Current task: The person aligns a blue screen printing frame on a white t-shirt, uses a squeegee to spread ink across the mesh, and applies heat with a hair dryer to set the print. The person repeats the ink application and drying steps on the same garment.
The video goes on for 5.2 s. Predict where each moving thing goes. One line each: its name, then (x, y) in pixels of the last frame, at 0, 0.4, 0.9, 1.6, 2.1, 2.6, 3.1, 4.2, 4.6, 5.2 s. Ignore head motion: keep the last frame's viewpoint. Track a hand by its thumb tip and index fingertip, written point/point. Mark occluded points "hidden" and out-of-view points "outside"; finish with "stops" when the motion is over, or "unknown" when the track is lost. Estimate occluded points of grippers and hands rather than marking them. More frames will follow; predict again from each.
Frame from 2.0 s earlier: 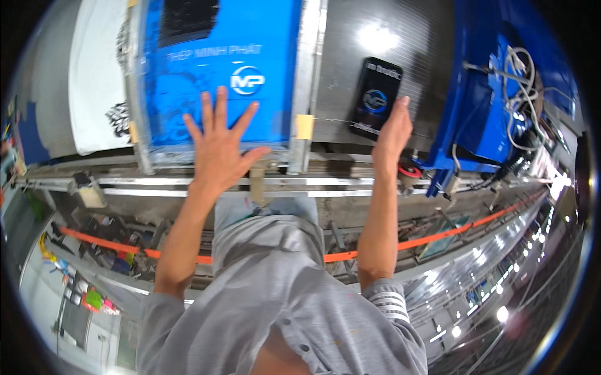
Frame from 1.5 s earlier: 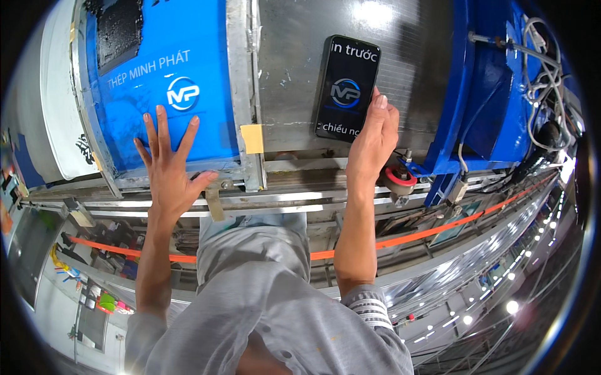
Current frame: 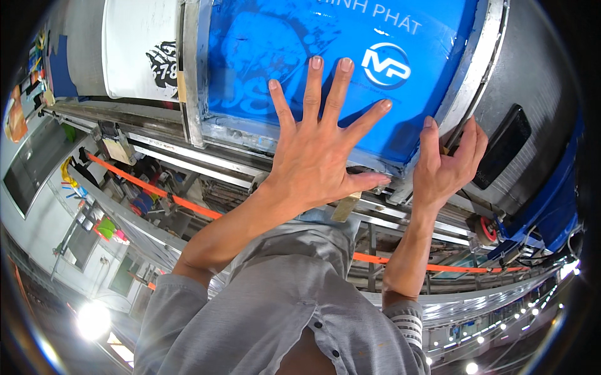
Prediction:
blue screen printing frame: (343, 33) (345, 33) (345, 33) (344, 27) (336, 17) (334, 13) (332, 6) outside outside (300, 18)
right hand: (430, 122)/(465, 110) (431, 121)/(465, 110) (431, 120)/(466, 109) (433, 130)/(422, 95) (432, 125)/(419, 92) (347, 196)/(366, 189) (324, 181)/(340, 176) (312, 160)/(329, 169) (311, 161)/(328, 172) (300, 183)/(275, 187)

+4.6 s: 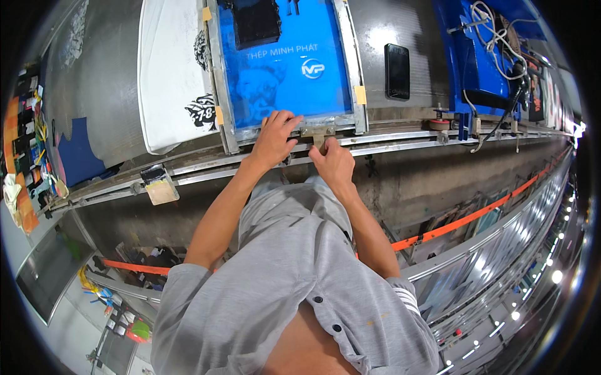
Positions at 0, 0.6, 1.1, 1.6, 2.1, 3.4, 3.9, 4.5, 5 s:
blue screen printing frame: (282, 53) (280, 69) (283, 71) (282, 69) (286, 69) (285, 71) (284, 67) (271, 53) (271, 53)
left hand: (293, 138)/(300, 119) (288, 158)/(295, 138) (289, 157)/(295, 137) (288, 158)/(294, 137) (296, 161)/(294, 139) (296, 161)/(295, 138) (292, 158)/(297, 137) (279, 199)/(276, 186) (182, 241)/(175, 234)
right hand: (314, 147)/(326, 152) (313, 155)/(300, 167) (328, 152)/(316, 161) (301, 162)/(289, 168) (315, 155)/(307, 167) (312, 152)/(304, 170) (305, 158)/(303, 171) (320, 89)/(322, 102) (133, 218)/(142, 219)

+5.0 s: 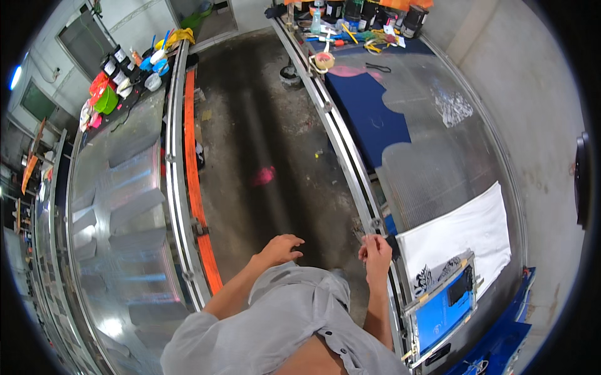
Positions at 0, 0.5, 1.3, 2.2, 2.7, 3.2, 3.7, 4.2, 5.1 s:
blue screen printing frame: (443, 311) (443, 311) (443, 311) (443, 311) (443, 311) (444, 306) (450, 311) (446, 306) (439, 296)
yellow-handled T socket wrench: (349, 35) (349, 35) (356, 47) (431, 151) (455, 345) outside (394, 358) (419, 365) (434, 333)
left hand: (300, 255)/(302, 242) (255, 191)/(252, 186) (233, 180)/(234, 181) (278, 203)/(282, 205) (405, 278)/(403, 274) (417, 280)/(405, 282) (431, 278)/(418, 277) (417, 287)/(408, 278) (398, 288)/(406, 273)
right hand: (369, 235)/(362, 240) (346, 81)/(344, 86) (356, 45)/(356, 50) (415, 170)/(410, 172) (444, 349)/(437, 349) (391, 371)/(381, 370) (394, 349)/(384, 350) (413, 356)/(406, 363) (417, 338)/(419, 342)

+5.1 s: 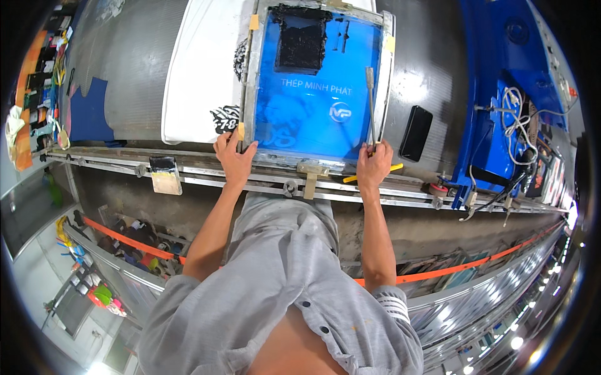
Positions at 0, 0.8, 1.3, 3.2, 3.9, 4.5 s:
blue screen printing frame: (316, 86) (314, 91) (314, 91) (311, 96) stops
yellow-handled T socket wrench: (372, 127) (368, 126) (374, 121) (389, 125) (390, 124) (394, 122)
left hand: (255, 145)/(239, 128) (251, 144)/(237, 130) (250, 144)/(237, 131) (340, 172)/(344, 131) unknown

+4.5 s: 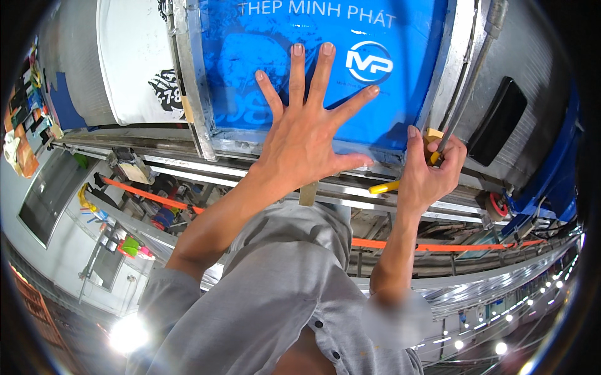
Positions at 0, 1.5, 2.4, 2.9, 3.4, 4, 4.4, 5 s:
blue screen printing frame: (317, 26) (318, 11) outside (306, 5) outside (312, 3) (312, 4) (314, 11)
yellow-handled T socket wrench: (466, 94) (462, 124) (376, 203) (333, 176) (325, 203) (442, 96) (433, 59) (448, 74)
left hand: (359, 161)/(376, 93) (368, 141)/(373, 80) (228, 75)/(230, 88) (160, 91)/(181, 113) (155, 92)/(183, 101) (217, 90)/(219, 100) (224, 82)/(195, 70) (212, 101)/(205, 102)
right hand: (413, 131)/(427, 148) (435, 159)/(430, 162) (357, 220)/(342, 219) (344, 209)/(340, 204) (338, 198)/(329, 196) (407, 122)/(424, 137) (411, 91)/(427, 104) (436, 106)/(442, 112)

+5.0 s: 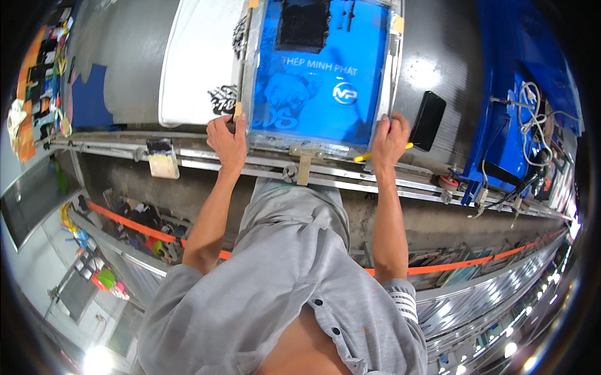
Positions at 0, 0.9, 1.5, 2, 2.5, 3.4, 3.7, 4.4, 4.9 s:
blue screen printing frame: (317, 67) (321, 59) (322, 62) (322, 68) (325, 72) (324, 74) (328, 75) (324, 69) (320, 71)
yellow-handled T socket wrench: (391, 98) (362, 197) (387, 91) (387, 96) (360, 106) (395, 167) (369, 112) (387, 103) (386, 105)
left hand: (244, 118)/(234, 121) (235, 95)/(232, 119) (254, 121)/(239, 124) (255, 116)/(240, 102) (251, 132)/(241, 145) (253, 130)/(242, 145) (254, 133)/(248, 139) (257, 108)/(239, 91) (253, 109)/(236, 92)
right hand: (386, 118)/(391, 123) (365, 192)/(348, 197) (375, 113)/(385, 121) (376, 120)/(384, 127) (378, 143)/(377, 135) (394, 169)/(386, 162) (386, 141)/(398, 146) (376, 125)/(383, 133) (374, 126)/(380, 133)

